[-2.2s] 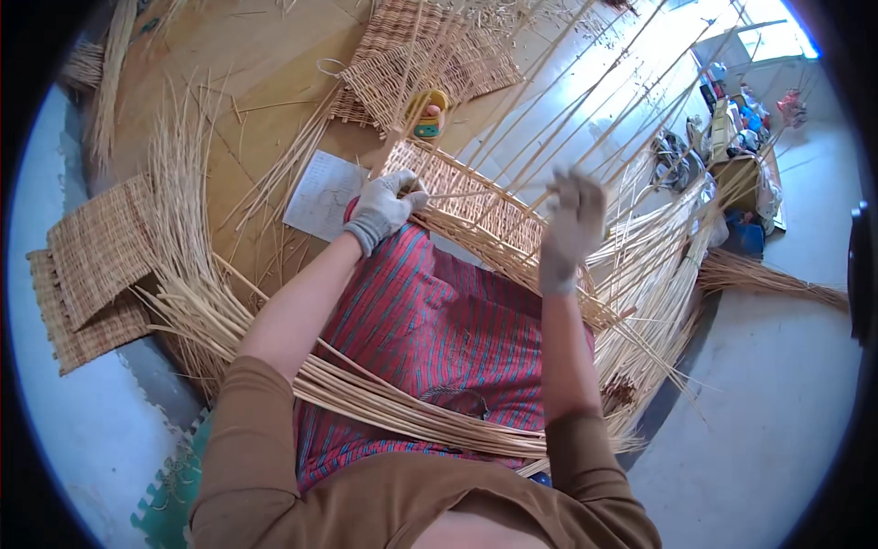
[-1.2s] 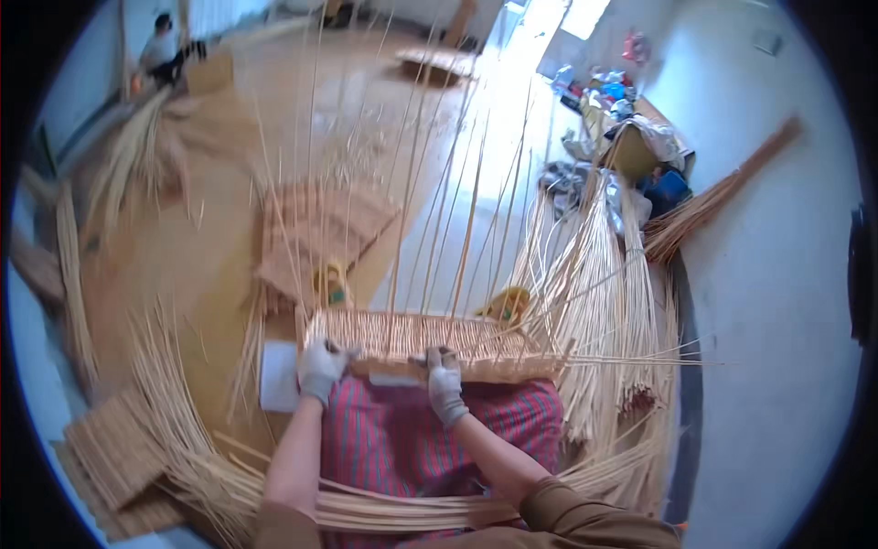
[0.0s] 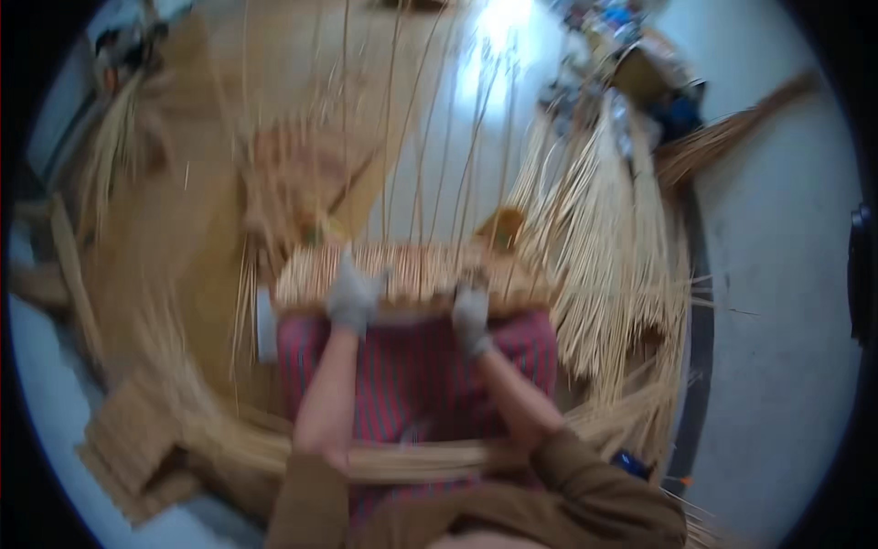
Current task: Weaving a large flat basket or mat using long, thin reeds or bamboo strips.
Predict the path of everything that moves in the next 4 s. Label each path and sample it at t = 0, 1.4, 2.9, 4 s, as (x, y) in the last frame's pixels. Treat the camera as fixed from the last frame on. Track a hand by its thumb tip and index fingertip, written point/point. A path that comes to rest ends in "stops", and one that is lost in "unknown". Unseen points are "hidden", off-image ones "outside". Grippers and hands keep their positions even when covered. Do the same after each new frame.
rectangular wicker basket with upright stakes: (416, 277) (410, 286) (379, 301) (397, 280)
long thin reed: (487, 291) (526, 289) hidden hidden
long thin reed: hidden hidden (413, 368) (353, 461)
left hand: (391, 269)/(345, 245) (473, 285)/(462, 293) (299, 352)/(296, 326) (285, 318)/(283, 300)
right hand: (458, 290)/(457, 290) (552, 244)/(570, 227) (468, 368)/(461, 363) (259, 396)/(258, 386)

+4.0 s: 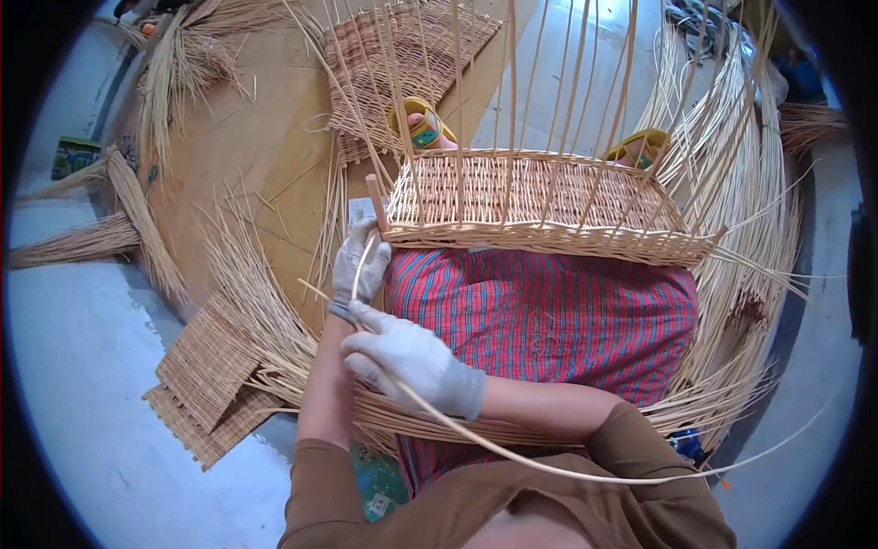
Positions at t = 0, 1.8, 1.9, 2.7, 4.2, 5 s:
rectangular wicker basket with upright stakes: (535, 203) (530, 207) (527, 203) (537, 202) (562, 193) (554, 200)
long thin reed: (460, 430) (564, 239) (564, 234) (610, 213) (674, 207) (687, 239)
left hand: (385, 241)/(382, 217) (420, 215)/(401, 207) (426, 210)/(405, 207) (479, 208)/(473, 209) (549, 191)/(512, 166) (605, 213)/(588, 209)
right hand: (355, 363)/(353, 346) (533, 216)/(533, 199) (547, 223)/(539, 214) (580, 210)/(590, 200) (635, 215)/(633, 212) (700, 237)/(699, 225)

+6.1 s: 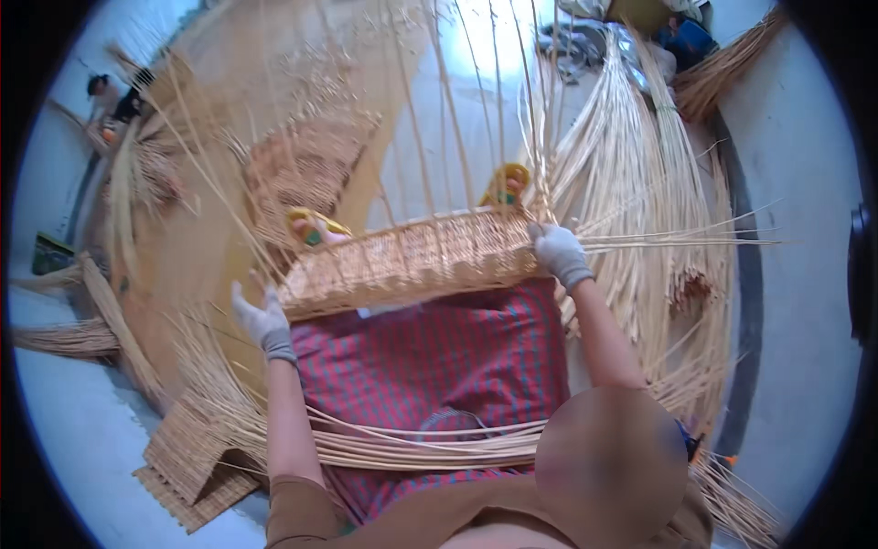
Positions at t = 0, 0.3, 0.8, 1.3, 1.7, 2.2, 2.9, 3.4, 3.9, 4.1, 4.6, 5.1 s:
rectangular wicker basket with upright stakes: (412, 261) (416, 278) (416, 443) (436, 426) (428, 306) (394, 286) (394, 294) (394, 294) (394, 294) (395, 284) (404, 287) (471, 361)
long thin reed: hidden hidden hidden hidden hidden hidden hidden (485, 350) (636, 319) (555, 295) (523, 278) (513, 232)
left hand: (286, 285)/(274, 279) (261, 310)/(257, 304) (386, 548)/(355, 510) (301, 514)/(258, 492) (344, 353)/(341, 334) (283, 314)/(322, 312) (299, 336)/(299, 320) (399, 385)/(403, 382) (471, 356)/(448, 323) (476, 306)/(473, 310) (465, 301)/(467, 304) (456, 404)/(472, 389)
right hand: (534, 227)/(538, 234) (578, 227)/(580, 226) (419, 518)/(425, 504) (506, 444)/(517, 422) (515, 301)/(515, 290) (492, 276)/(486, 271) (445, 415)/(445, 396) (537, 359)/(538, 323) (587, 313)/(590, 302) (582, 282)/(580, 276) (542, 245)/(545, 234) (539, 236)/(539, 227)

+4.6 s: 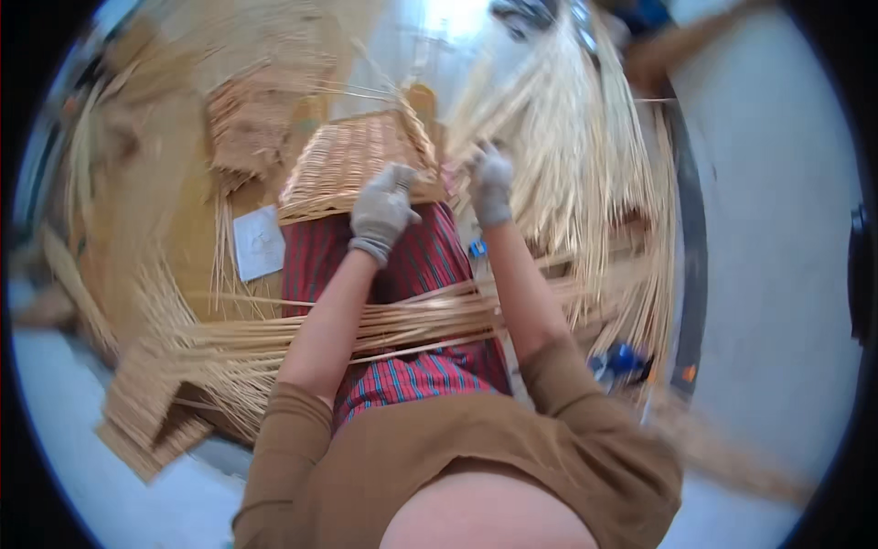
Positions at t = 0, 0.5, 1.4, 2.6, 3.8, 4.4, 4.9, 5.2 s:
rectangular wicker basket with upright stakes: (359, 165) (414, 173) (360, 168) (341, 171) (355, 170) stops
long thin reed: (464, 163) (456, 134) (528, 149) (412, 105) (392, 233) hidden hidden hidden
long thin reed: hidden hidden hidden hidden hidden (323, 330) (360, 284) (375, 268)
left hand: (412, 173)/(414, 180) (402, 219)/(415, 198) (443, 199)/(437, 145) (411, 105)/(406, 68) (273, 233)/(275, 224) (347, 260)/(342, 251) (366, 262)/(363, 257) (382, 258)/(378, 251)
right hand: (482, 142)/(484, 134) (479, 137)/(480, 132) (538, 148)/(513, 149) (425, 149)/(433, 141) (495, 178)/(499, 172) (384, 300)/(379, 308) (401, 265)/(398, 231) (422, 233)/(414, 227)

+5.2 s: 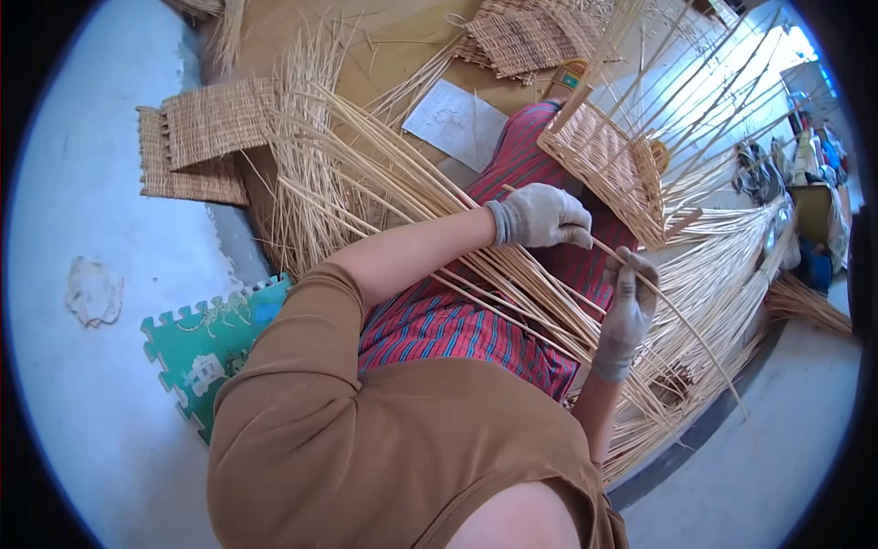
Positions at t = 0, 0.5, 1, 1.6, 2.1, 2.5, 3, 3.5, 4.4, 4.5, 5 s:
rectangular wicker basket with upright stakes: (606, 167) (606, 167) (610, 157) (606, 154) (615, 159) (615, 159) (615, 159) (622, 163) (611, 156) (626, 167) (621, 160)
long thin reed: (638, 274) (704, 309) (707, 283) (679, 266) (731, 311) stops
long thin reed: hidden hidden hidden hidden hidden hidden (687, 214) (713, 315) (681, 79) (682, 80) (722, 324)
left hand: (587, 248)/(582, 237) (560, 216)/(551, 211) (629, 207)/(627, 204) (627, 193)/(614, 195) (559, 212)/(572, 197) (501, 193)/(504, 178) (485, 133)/(497, 131) (563, 163)/(591, 134) (607, 173)/(596, 181) (614, 171)/(603, 184) (624, 180)/(600, 179)
right hand: (633, 268)/(630, 257) (704, 299)/(703, 295) (692, 261)/(690, 263) (696, 271)/(693, 261) (585, 266)/(588, 272) (596, 277)/(600, 274) (669, 276)/(678, 271) (681, 264)/(680, 267) (677, 143)/(699, 114) (677, 113)/(706, 79) (686, 260)/(685, 250)

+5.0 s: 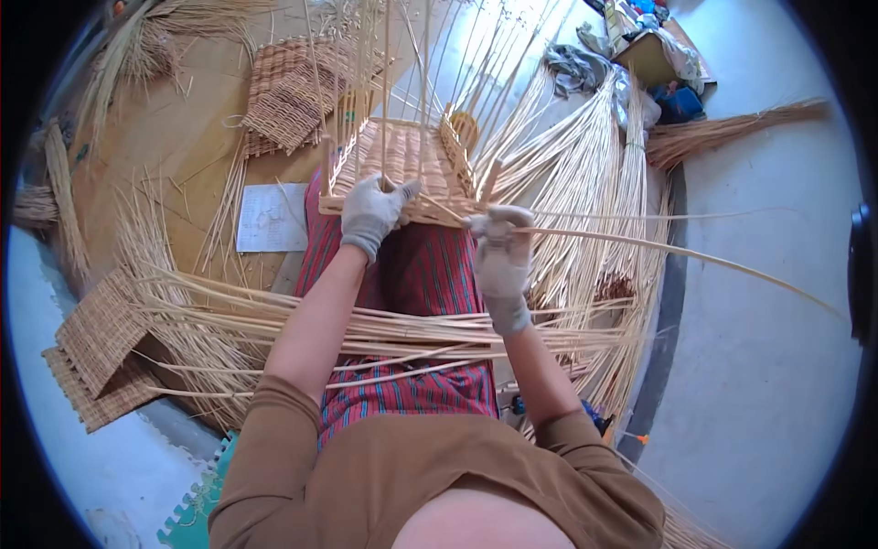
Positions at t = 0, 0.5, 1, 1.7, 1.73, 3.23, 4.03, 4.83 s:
long thin reed: (590, 235) (484, 147) (551, 192) (560, 187) stops
small blue tape measure: hidden (485, 285) (485, 285) hidden hidden hidden (420, 169) (428, 160)
left hand: (413, 185)/(394, 199) (451, 186)/(442, 196) (413, 206)/(430, 176) (427, 216)/(433, 180) (426, 215)/(430, 182) (276, 165)/(323, 155) (316, 167)/(315, 168) (311, 147)/(324, 139)
right hand: (507, 214)/(501, 205) (494, 132)/(503, 132) (446, 200)/(479, 190) (432, 221)/(463, 181) (432, 220)/(461, 182) (476, 272)/(480, 272) (505, 178)/(508, 172) (518, 174)/(495, 157)

